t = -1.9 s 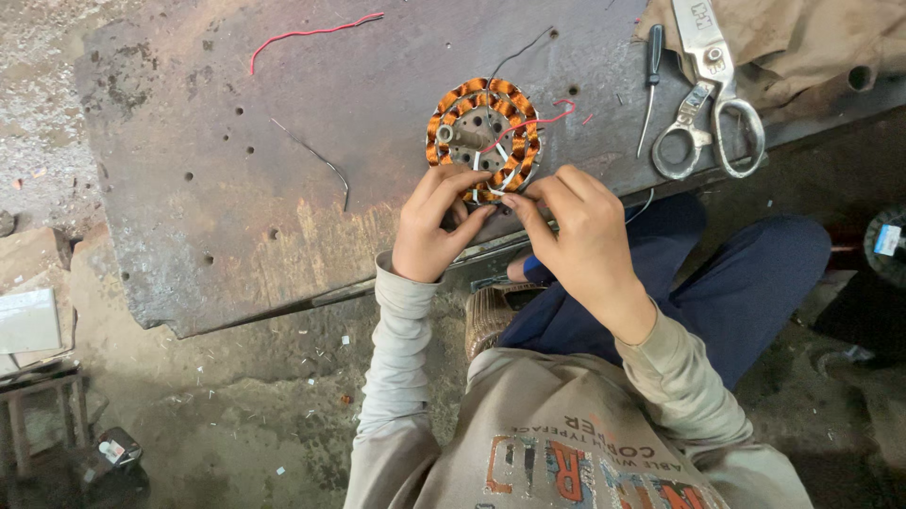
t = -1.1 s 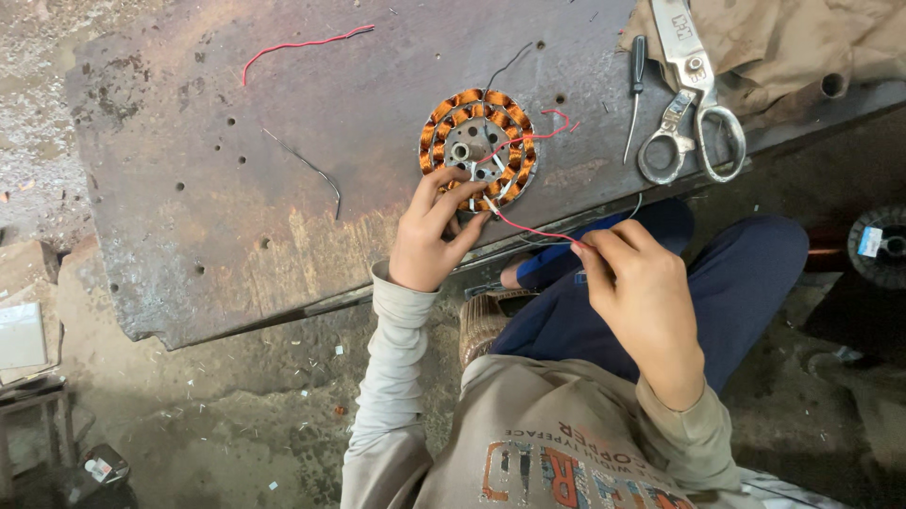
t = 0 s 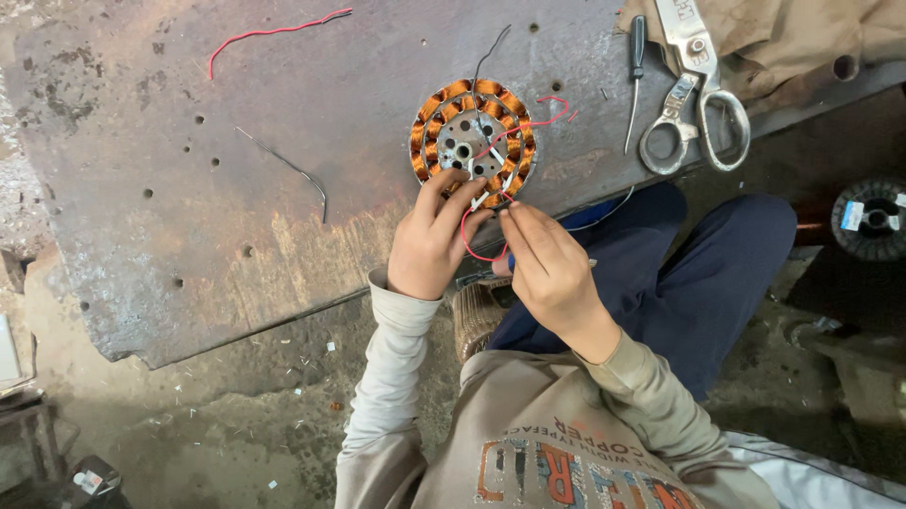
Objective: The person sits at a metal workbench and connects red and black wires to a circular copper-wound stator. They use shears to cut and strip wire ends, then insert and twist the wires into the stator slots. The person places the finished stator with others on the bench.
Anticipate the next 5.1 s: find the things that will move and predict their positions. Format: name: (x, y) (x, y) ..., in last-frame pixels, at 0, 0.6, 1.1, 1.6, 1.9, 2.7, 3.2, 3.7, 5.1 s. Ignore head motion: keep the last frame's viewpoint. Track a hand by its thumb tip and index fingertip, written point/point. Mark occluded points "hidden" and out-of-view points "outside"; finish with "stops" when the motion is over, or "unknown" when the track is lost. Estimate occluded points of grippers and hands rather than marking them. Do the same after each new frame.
copper-wound circular stator: (473, 143) (466, 148) (470, 143) (475, 146) (476, 146) (480, 160) (480, 164) (456, 141) (445, 134)
red and black lead wires: (480, 256) (469, 258) (496, 233) (498, 233) (498, 232) (516, 244) (516, 244) (498, 232) (478, 210)
left hand: (485, 215)/(479, 179) (482, 218)/(473, 184) (479, 218)/(476, 180) (482, 220)/(478, 180) (481, 219)/(479, 180) (487, 231)/(482, 195) (487, 234)/(485, 198) (470, 216)/(462, 181) (467, 170)/(460, 128)
right hand: (519, 250)/(507, 211) (492, 270)/(491, 220) (517, 222)/(508, 201) (514, 216)/(513, 203) (512, 214)/(512, 199) (514, 215)/(518, 210) (510, 214)/(514, 205) (499, 201)/(499, 191) (483, 222)/(490, 218)

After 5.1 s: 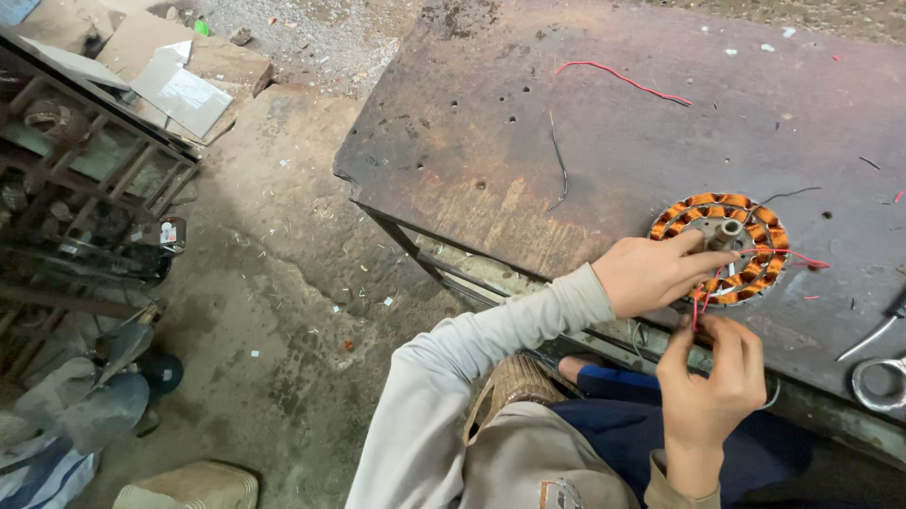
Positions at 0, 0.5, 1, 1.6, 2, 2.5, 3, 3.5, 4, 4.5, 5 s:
copper-wound circular stator: (719, 247) (728, 252) (732, 261) (723, 255) (707, 253) (708, 253) (699, 253) (702, 250) (706, 248) (707, 253) (706, 259)
red and black lead wires: (697, 314) (734, 316) (732, 307) (740, 280) (718, 283) (723, 288) (710, 285) (702, 281) (698, 277) (702, 279) (718, 279)
left hand: (706, 283)/(738, 253) (698, 272)/(725, 248) (717, 285)/(740, 256) (679, 311)/(692, 286) (655, 294)/(665, 276) (646, 278)/(657, 269) (636, 268)/(645, 261) (638, 248)/(649, 238) (644, 241)/(642, 233) (635, 245)/(645, 237) (641, 289)/(650, 281)
right hand: (690, 325)/(704, 327) (763, 327)/(766, 287) (715, 291)/(726, 290) (738, 282)/(739, 290) (752, 289)/(748, 291) (771, 294)/(759, 294) (764, 295)/(750, 291) (740, 291)/(739, 298) (728, 288)/(733, 298) (724, 290)/(730, 300) (742, 288)/(749, 285)

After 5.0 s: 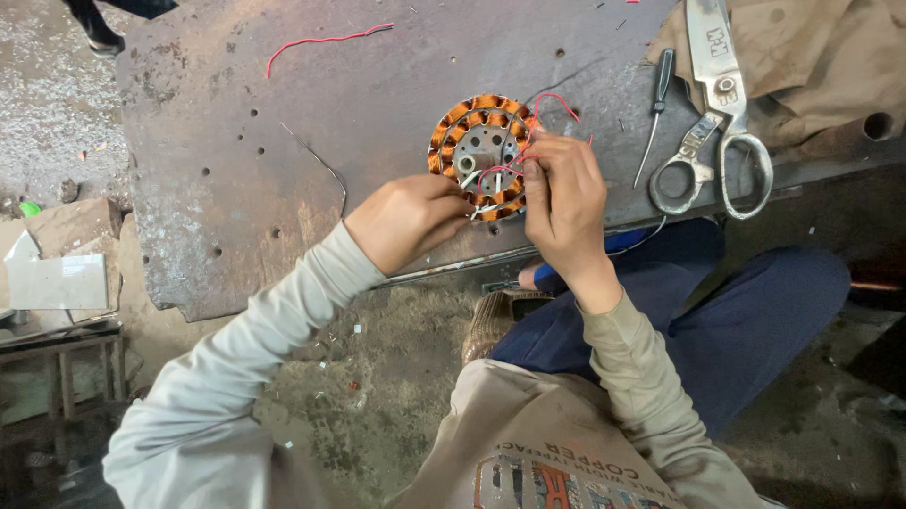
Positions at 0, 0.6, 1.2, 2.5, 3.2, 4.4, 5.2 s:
copper-wound circular stator: (487, 157) (489, 151) (492, 145) (498, 139) (487, 131) (488, 131) (480, 119)
red and black lead wires: (510, 167) (512, 163) (513, 159) (521, 140) (508, 150) (508, 144) (498, 132)
left hand: (461, 224)/(465, 208) (469, 225)/(468, 205) (476, 210)/(471, 198) (485, 172)/(477, 167) (476, 154)/(469, 140) (470, 141)/(458, 139) (492, 149)/(480, 153)
right hand: (531, 161)/(533, 156) (533, 161)/(533, 154) (534, 158)/(538, 154) (554, 136)/(579, 96) (510, 130)/(530, 86) (513, 126)/(536, 86) (504, 123)/(526, 93)

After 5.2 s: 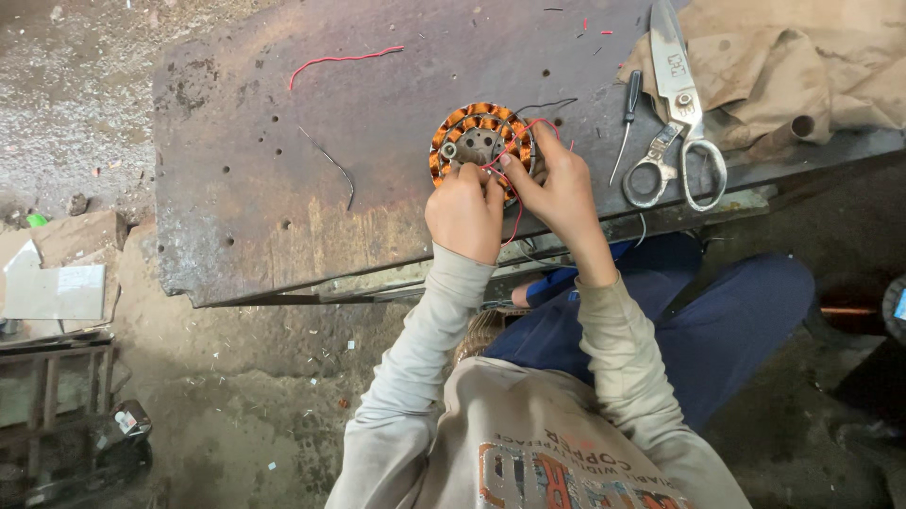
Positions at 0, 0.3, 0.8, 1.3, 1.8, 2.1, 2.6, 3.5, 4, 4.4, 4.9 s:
copper-wound circular stator: (483, 156) (487, 157) (489, 159) (480, 160) (470, 158) (455, 164) (460, 155) (446, 216) (413, 266) (416, 274) (416, 274)
large metal shears: (682, 107) (682, 107) (682, 107) (682, 107) (682, 107) (682, 107) (682, 107) (682, 107) (682, 107) (736, 128) (777, 137)
red and black lead wires: (498, 167) (501, 167) (501, 160) (499, 160) (507, 159) (517, 154) (542, 137) (479, 84) (492, 83) (470, 72) (467, 70)
left hand: (493, 182)/(482, 185) (492, 180)/(478, 177) (481, 174)/(468, 169) (482, 171)/(471, 164) (485, 178)/(482, 160) (503, 175)/(503, 144) (498, 162)/(488, 149) (496, 119)/(503, 100) (480, 104)/(500, 103) (467, 77)/(480, 62) (466, 82)/(488, 68)
right hand: (504, 159)/(523, 134) (511, 161)/(525, 137) (511, 160)/(534, 126) (499, 173)/(520, 125) (532, 172)/(524, 149) (543, 173)/(550, 150) (550, 150)/(560, 126) (469, 84)/(491, 59) (516, 42)/(562, 24) (695, 209)/(756, 195) (763, 226)/(803, 208)

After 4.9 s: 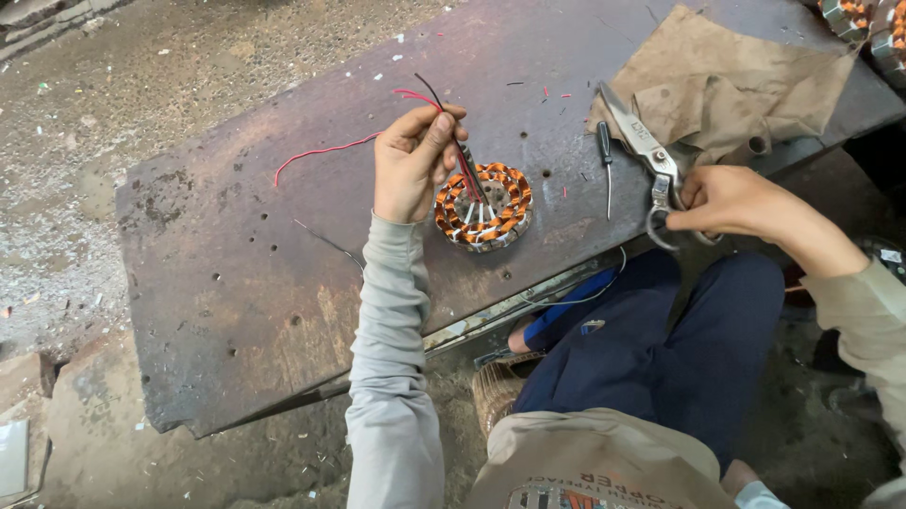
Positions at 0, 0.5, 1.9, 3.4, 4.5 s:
large metal shears: (660, 160) (692, 150) (555, 92) (549, 93) (547, 113)
red and black lead wires: (442, 113) (444, 102) (459, 133) (474, 130) (471, 143)
left hand: (443, 121)/(457, 112) (439, 110)/(450, 97) (440, 101)/(451, 84) (462, 113)/(465, 109) (463, 132)/(462, 123)
right hand: (672, 222)/(692, 207) (679, 213)/(696, 219) (580, 151)/(629, 116) (625, 137)/(626, 102) (615, 153)/(618, 129)

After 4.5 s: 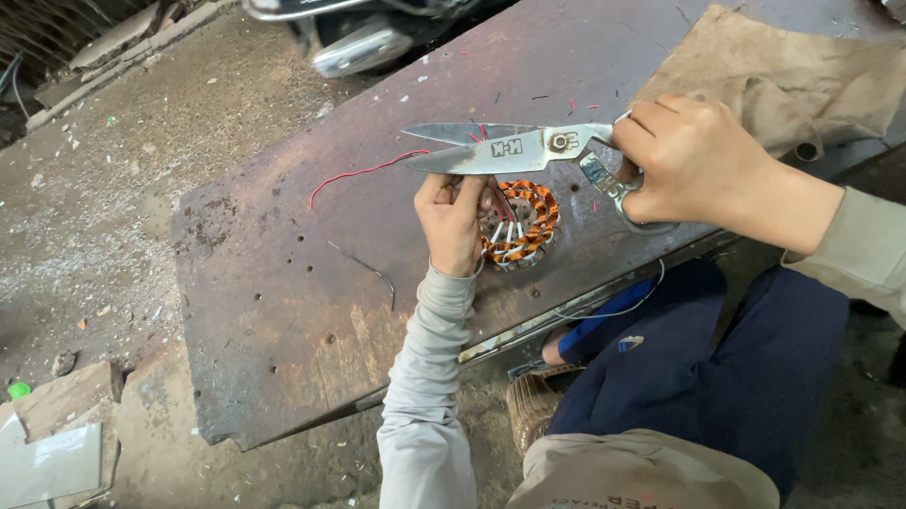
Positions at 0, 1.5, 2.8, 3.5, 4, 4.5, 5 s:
large metal shears: (559, 143) (587, 169) (569, 161) (572, 160) (616, 167) (586, 180) (561, 160)
red and black lead wires: (488, 178) (490, 191) (499, 194) (495, 200) (482, 170) (492, 170) (494, 201)
right hand: (635, 174)/(635, 150) (601, 237)/(649, 171) (611, 218)/(633, 159) (635, 206)/(631, 172) (614, 242)/(660, 186) (590, 256)/(639, 185) (615, 202)/(626, 162)

